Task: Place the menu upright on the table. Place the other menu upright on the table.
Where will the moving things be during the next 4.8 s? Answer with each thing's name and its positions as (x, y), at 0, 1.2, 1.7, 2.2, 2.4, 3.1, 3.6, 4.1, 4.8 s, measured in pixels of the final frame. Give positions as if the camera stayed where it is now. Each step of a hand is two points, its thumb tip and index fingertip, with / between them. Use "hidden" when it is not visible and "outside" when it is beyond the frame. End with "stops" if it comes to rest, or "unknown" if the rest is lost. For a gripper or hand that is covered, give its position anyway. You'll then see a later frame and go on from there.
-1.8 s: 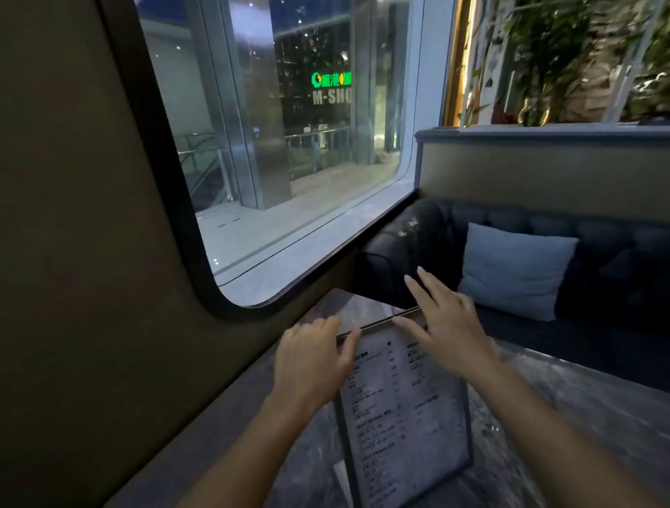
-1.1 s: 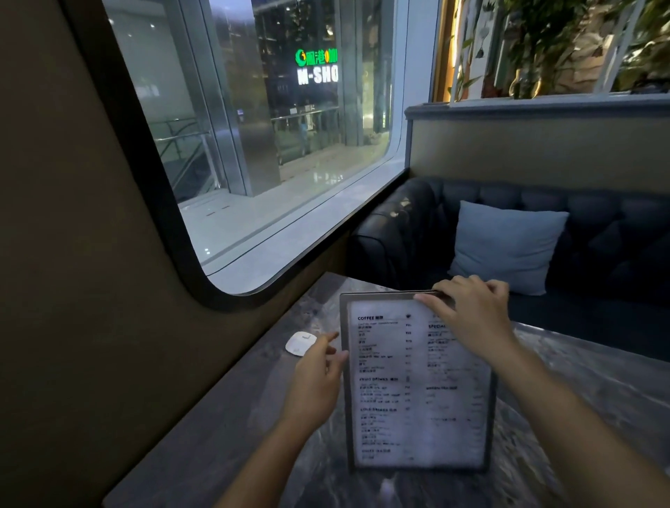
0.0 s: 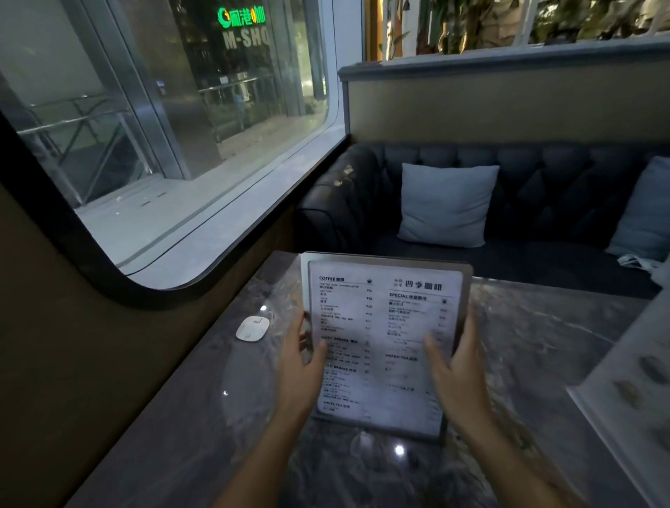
illustrated drinks menu in clear stand: (639, 393) (639, 393) (639, 393) outside outside outside (669, 393) (645, 387) (651, 390)
left hand: (327, 335)/(307, 305) (496, 330)/(474, 276) outside outside outside (650, 344)/(640, 320) (621, 401)/(621, 364) (554, 403)/(567, 419) (558, 406)/(575, 427)
right hand: (421, 331)/(459, 300) (568, 352)/(592, 321) outside outside outside outside outside outside outside

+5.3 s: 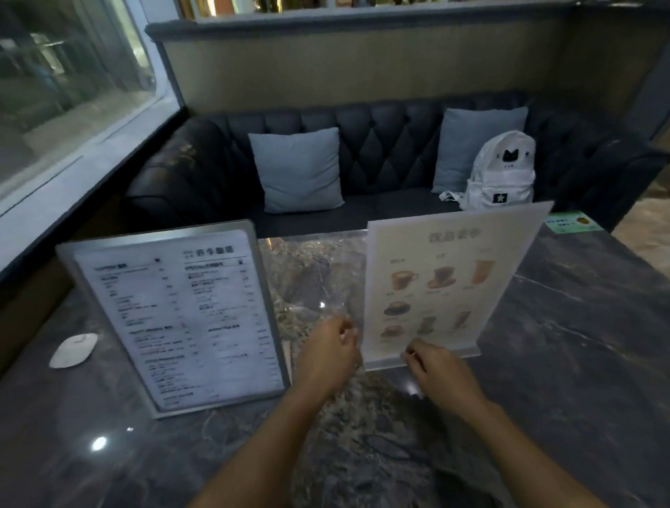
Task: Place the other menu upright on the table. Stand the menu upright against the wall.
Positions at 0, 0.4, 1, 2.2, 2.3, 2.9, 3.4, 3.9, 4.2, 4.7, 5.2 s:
gray-framed text coffee menu: (185, 323) (185, 323) (191, 320) (120, 360) (81, 373) outside outside outside outside outside outside
left hand: (356, 325)/(360, 328) (187, 323)/(191, 317) (145, 346)/(127, 328) (41, 398)/(54, 398) outside/(9, 431) outside outside outside outside outside outside
right hand: (405, 350)/(413, 360) (303, 330)/(312, 317) (244, 324)/(256, 310) (217, 345)/(211, 332) (190, 352)/(187, 341) outside outside outside/(21, 490) (26, 495)/(52, 488) outside/(20, 460) outside

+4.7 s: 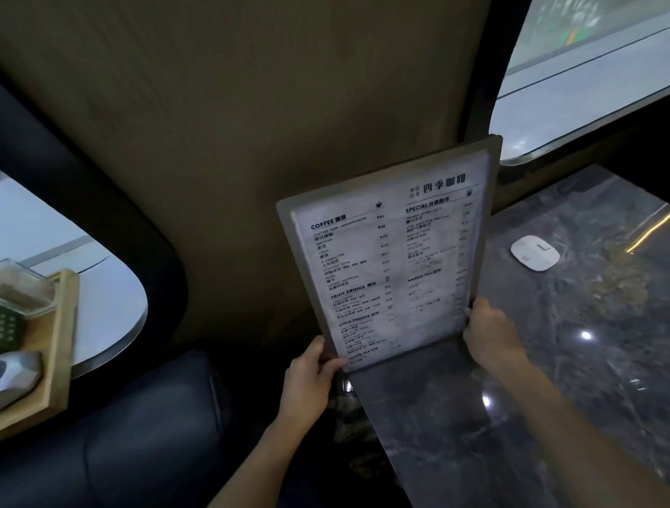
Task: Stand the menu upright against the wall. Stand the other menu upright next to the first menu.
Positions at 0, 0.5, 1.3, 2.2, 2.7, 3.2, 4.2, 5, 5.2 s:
gray-framed text coffee menu: (394, 262) (380, 238) (353, 230) (329, 243) stops
left hand: (343, 357)/(345, 340) (338, 328)/(340, 317) (342, 330)/(334, 336) outside outside unknown
right hand: (469, 308)/(475, 315) (450, 277)/(455, 285) (469, 292)/(467, 287) outside unknown

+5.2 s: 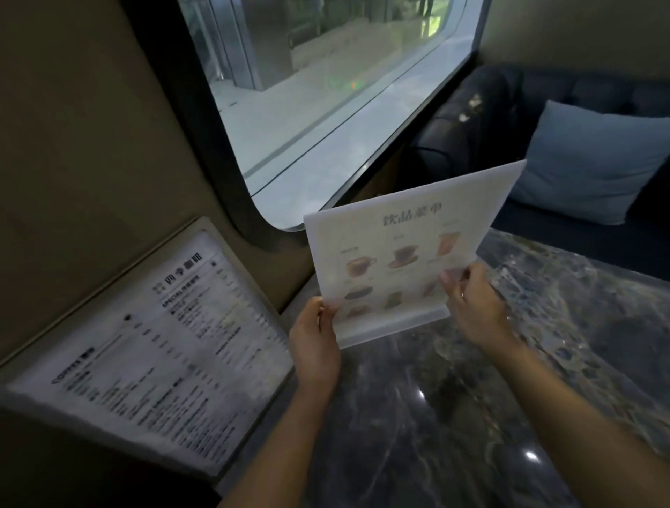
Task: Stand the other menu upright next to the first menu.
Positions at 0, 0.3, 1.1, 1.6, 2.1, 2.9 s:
illustrated drinks menu in clear stand: (403, 259) (370, 235) (322, 235) (311, 229) (302, 229) (298, 230)
left hand: (328, 305)/(339, 315) (306, 289)/(315, 295) (328, 296)/(273, 294) (333, 303)/(272, 293) (335, 303)/(276, 297) (336, 295)/(280, 287)
right hand: (442, 273)/(456, 277) (396, 246)/(411, 242) (341, 233)/(350, 224) (334, 235)/(343, 225) (331, 238)/(339, 226) (327, 238)/(336, 226)

